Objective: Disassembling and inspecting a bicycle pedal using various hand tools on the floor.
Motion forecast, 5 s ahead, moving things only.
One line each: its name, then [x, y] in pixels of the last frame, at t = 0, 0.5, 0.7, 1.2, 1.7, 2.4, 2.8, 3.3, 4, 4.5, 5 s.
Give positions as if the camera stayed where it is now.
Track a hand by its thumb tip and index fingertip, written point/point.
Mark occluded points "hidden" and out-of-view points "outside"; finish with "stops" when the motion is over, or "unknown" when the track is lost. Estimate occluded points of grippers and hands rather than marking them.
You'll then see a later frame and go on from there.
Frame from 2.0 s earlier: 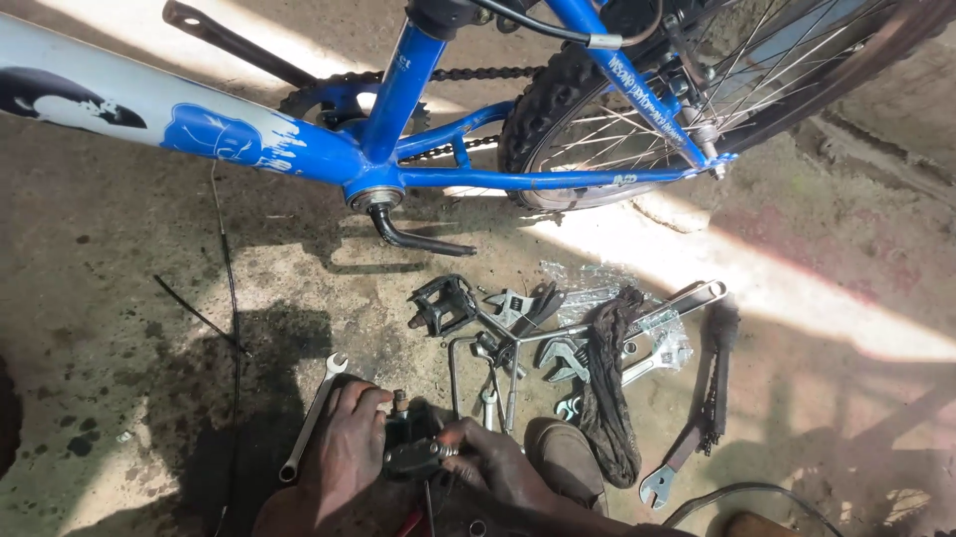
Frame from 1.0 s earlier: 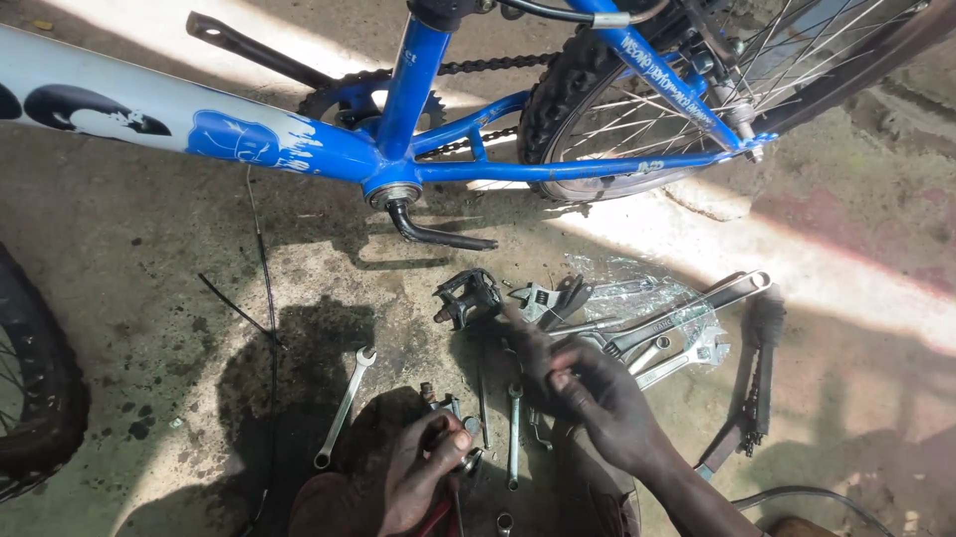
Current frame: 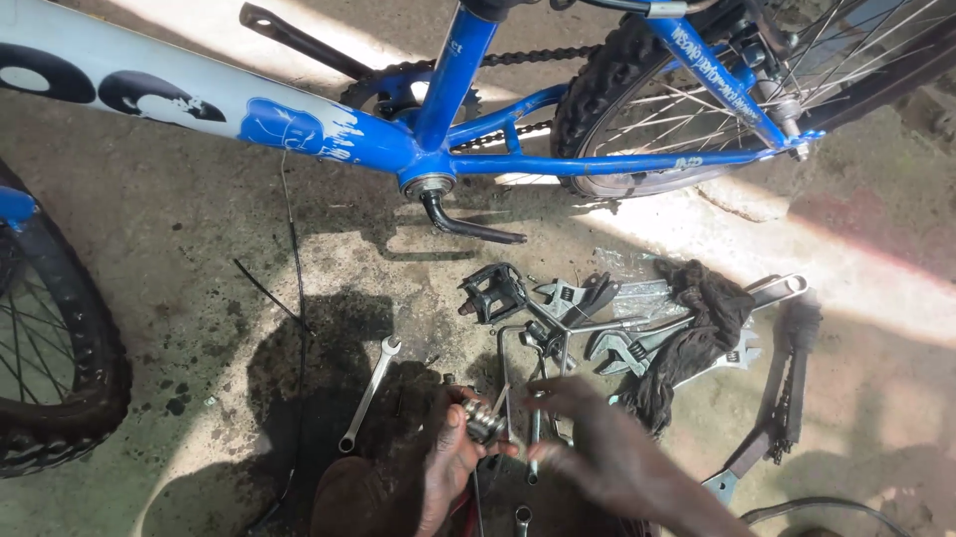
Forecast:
folding multi-tool: [481, 421] hidden hidden hidden [544, 448] [533, 440] [541, 433] [542, 437] [537, 445] [531, 444] [531, 440]
left hand: [457, 417]/[476, 401] [497, 451]/[496, 423] [445, 427]/[448, 416] [443, 424]/[481, 395] [438, 397]/[454, 417] [485, 427]/[486, 400] [486, 441]/[448, 380] [498, 436]/[486, 408] [496, 440]/[480, 404] [491, 443]/[489, 411] [489, 436]/[483, 416]
right hand: [543, 435]/[548, 386] [629, 370]/[609, 374] [673, 355]/[690, 363] [638, 353]/[645, 387] [520, 480]/[524, 448] [497, 470]/[516, 442] [511, 452]/[520, 430] [516, 457]/[521, 442] [515, 476]/[524, 461] [493, 464]/[511, 453] [491, 454]/[509, 442]

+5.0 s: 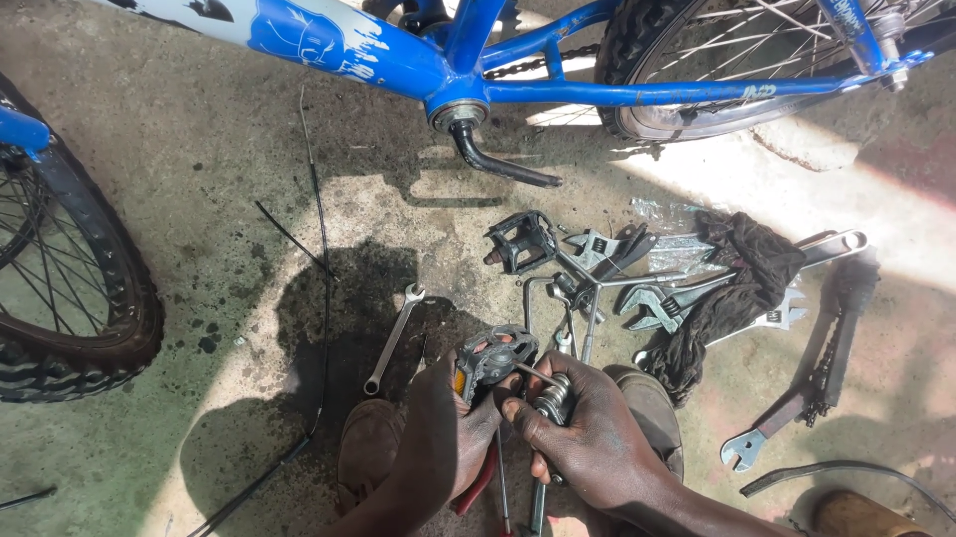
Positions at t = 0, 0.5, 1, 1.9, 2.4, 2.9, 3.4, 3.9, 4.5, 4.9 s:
black pedal with orange reflectors: [493, 361] [489, 374] [497, 354] [494, 351] [491, 349] [495, 349] [498, 354] [488, 349] [473, 357] [480, 371]
folding multi-tool: [554, 401] [542, 410] [542, 405] [531, 406] [530, 402] [530, 406] [528, 411] [521, 405] [543, 379] [549, 384]
left hand: [509, 396]/[504, 375] [494, 402]/[482, 363] [503, 396]/[495, 354] [516, 384]/[511, 368] [497, 397]/[486, 361] [497, 402]/[498, 372] [478, 375]/[498, 381] [501, 380]/[496, 345] [481, 381]/[493, 349] [501, 400]/[506, 328]
right hand: [511, 414]/[530, 403] [525, 441]/[516, 424] [502, 404]/[525, 411] [495, 403]/[513, 407] [489, 405]/[501, 411] [489, 404]/[511, 414] [480, 410]/[503, 416] [476, 414]/[490, 409] [530, 383]/[516, 355] [521, 391]/[508, 375]

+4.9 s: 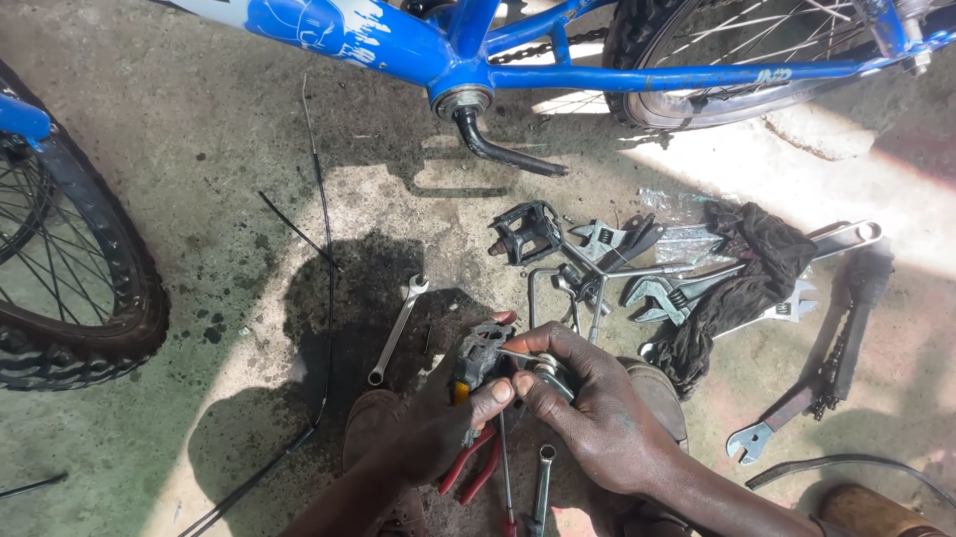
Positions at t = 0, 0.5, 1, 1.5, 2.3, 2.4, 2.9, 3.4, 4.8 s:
black pedal with orange reflectors: [482, 362] [483, 361] [485, 366] [482, 365] [498, 367] [500, 365] [483, 354] [477, 372] [483, 403]
folding multi-tool: [553, 376] [552, 385] [546, 391] [532, 405] [534, 412] [533, 413] [541, 392] [565, 371] [587, 394]
left hand: [504, 392]/[510, 320] [509, 399]/[509, 316] [515, 401]/[510, 324] [526, 416]/[497, 324] [522, 414]/[493, 319] [528, 413]/[495, 318] [507, 410]/[455, 302] [505, 394]/[479, 326] [462, 381]/[525, 328]
right hand: [524, 383]/[511, 367] [525, 387]/[522, 386] [518, 388]/[521, 401] [488, 409]/[505, 400] [492, 427]/[522, 418] [490, 427]/[525, 425] [500, 410]/[524, 384] [546, 379]/[538, 330] [571, 398]/[527, 352]

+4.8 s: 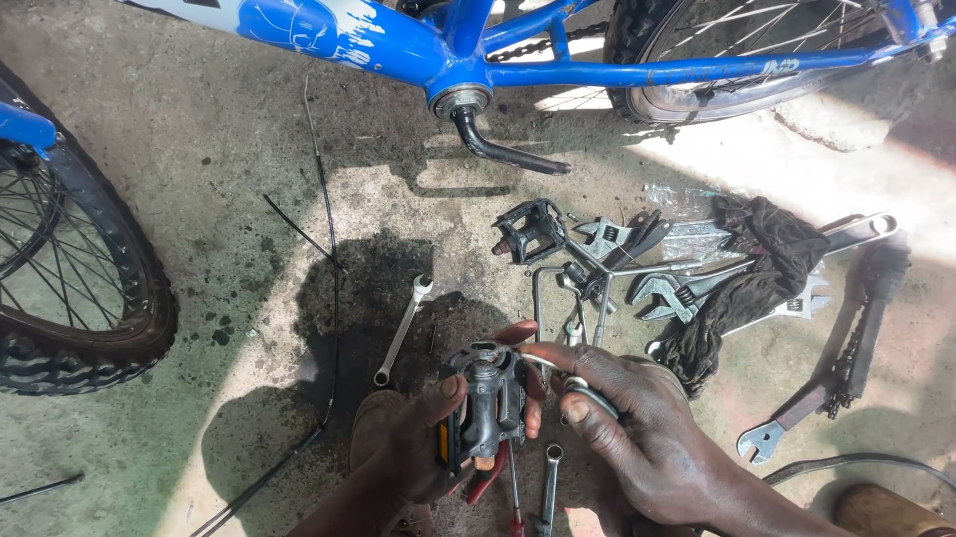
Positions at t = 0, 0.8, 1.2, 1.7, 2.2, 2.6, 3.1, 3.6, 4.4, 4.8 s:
black pedal with orange reflectors: [484, 404] [493, 396] [512, 407] [508, 414] [508, 416] [506, 418] [505, 418] [497, 395] [496, 399] [501, 402]
folding multi-tool: [587, 395] [568, 420] [557, 449] [552, 462] [549, 460] [547, 464] [548, 461] [539, 431] [539, 443] [544, 445]
left hand: [461, 382]/[527, 328] [517, 450]/[529, 358] [563, 477]/[522, 357] [546, 481]/[517, 364] [537, 489]/[516, 362] [526, 497]/[518, 365] [537, 489]/[515, 366] [535, 469]/[501, 333] [534, 464]/[505, 370] [539, 476]/[507, 364]
right hand: [570, 399]/[527, 352] [547, 439]/[534, 422] [509, 476]/[527, 421] [508, 467]/[532, 436] [500, 478]/[521, 435] [499, 480]/[519, 441] [496, 475]/[521, 442] [496, 438]/[510, 424] [495, 449]/[514, 431] [492, 461]/[523, 433]

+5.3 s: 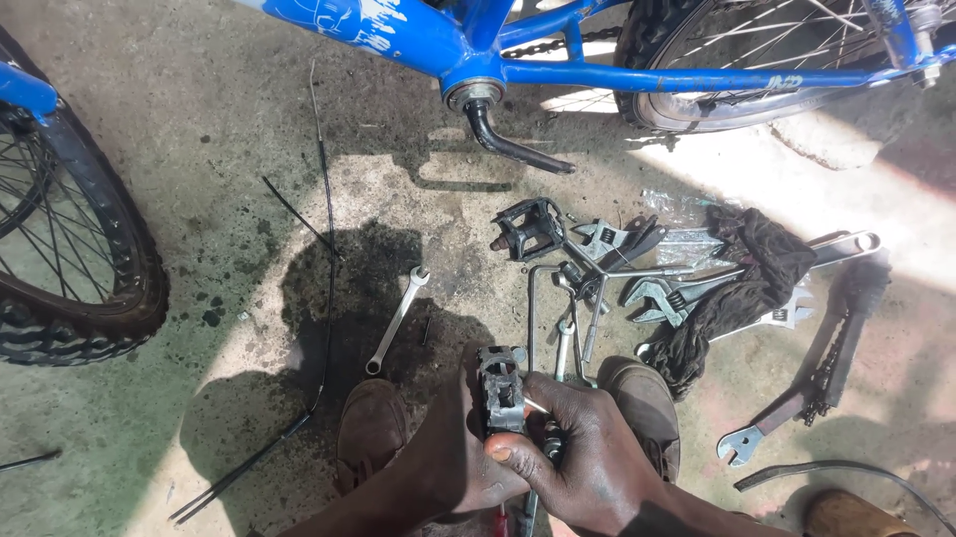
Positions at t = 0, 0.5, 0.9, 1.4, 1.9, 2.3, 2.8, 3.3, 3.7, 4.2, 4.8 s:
black pedal with orange reflectors: [500, 394] [486, 402] [478, 416] [484, 413] [489, 436] [497, 463] [569, 461] [572, 489] [465, 360] [540, 427] [709, 288]
folding multi-tool: [551, 442] [550, 429] [562, 407] [561, 405] [609, 354] [640, 321] stops
left hand: [545, 479]/[528, 382] [501, 472]/[521, 381] [492, 444]/[512, 418] [484, 424]/[523, 408] [515, 508]/[513, 365] [526, 531]/[510, 388] outside/[585, 386] outside/[598, 411] [488, 428]/[461, 297] [471, 470]/[493, 374] [496, 417]/[488, 416]
right hand: [487, 441]/[507, 427] [495, 446]/[525, 438] [524, 411]/[510, 388] [518, 406]/[508, 373] [570, 341]/[576, 320] [508, 437]/[481, 413] [515, 426]/[499, 415] [530, 392]/[515, 384] [529, 366]/[517, 357] [570, 412]/[547, 408] [728, 310]/[712, 309]

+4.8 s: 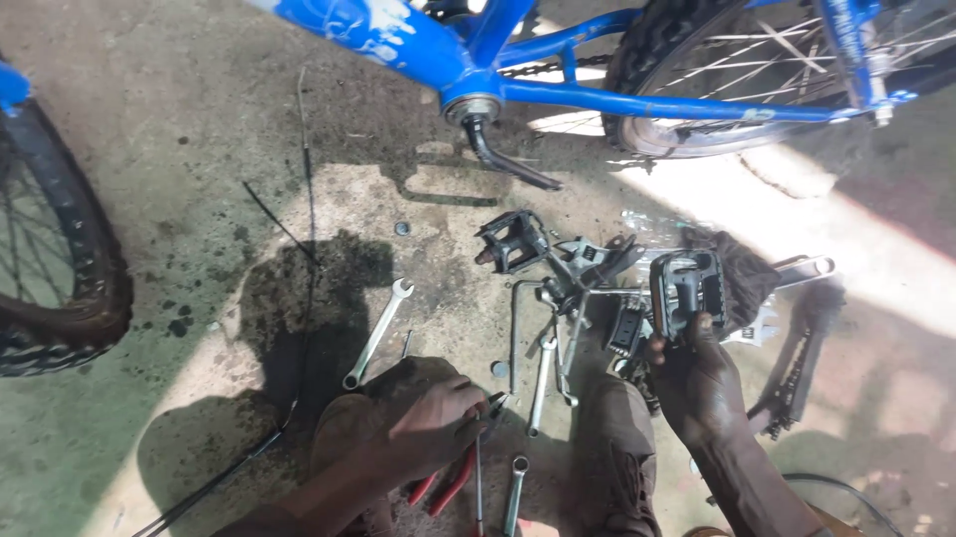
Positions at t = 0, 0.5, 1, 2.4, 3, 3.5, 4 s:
black pedal with orange reflectors: [687, 295] [694, 309] [751, 285] [578, 379] [556, 391] [552, 395] [517, 393]
Y-shaped socket wrench: [584, 292] [617, 288] [618, 278] [293, 385] [296, 401] [307, 402] [322, 387]
left hand: [484, 419]/[475, 418] [576, 345]/[572, 341] [540, 365]/[546, 390] [374, 354]/[380, 374] [393, 370]/[386, 389] [390, 369]/[385, 400] [366, 362]/[372, 376]
right hand: [705, 316]/[690, 315] [674, 321]/[670, 316] [725, 322]/[718, 327] [610, 386]/[580, 356] [591, 391]/[570, 339] [566, 397]/[573, 336] [523, 401]/[540, 375]

